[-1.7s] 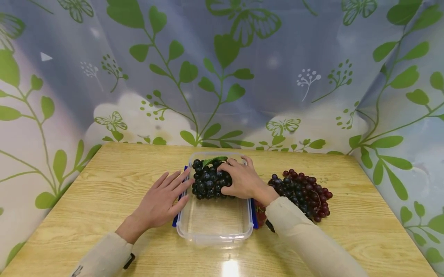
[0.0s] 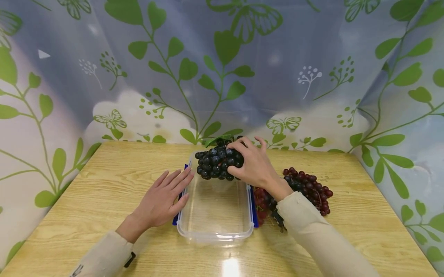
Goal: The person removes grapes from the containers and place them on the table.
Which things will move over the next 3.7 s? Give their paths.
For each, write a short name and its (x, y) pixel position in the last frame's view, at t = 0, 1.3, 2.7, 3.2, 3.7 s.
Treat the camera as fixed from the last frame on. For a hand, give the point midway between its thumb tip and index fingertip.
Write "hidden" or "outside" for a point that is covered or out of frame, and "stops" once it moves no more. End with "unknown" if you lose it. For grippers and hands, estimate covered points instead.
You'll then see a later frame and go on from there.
bunch of black grapes with green leaf: (219, 161) (318, 149) (344, 188) (342, 193) (343, 194)
right hand: (228, 155) (325, 148) (347, 186) (348, 191) (349, 191)

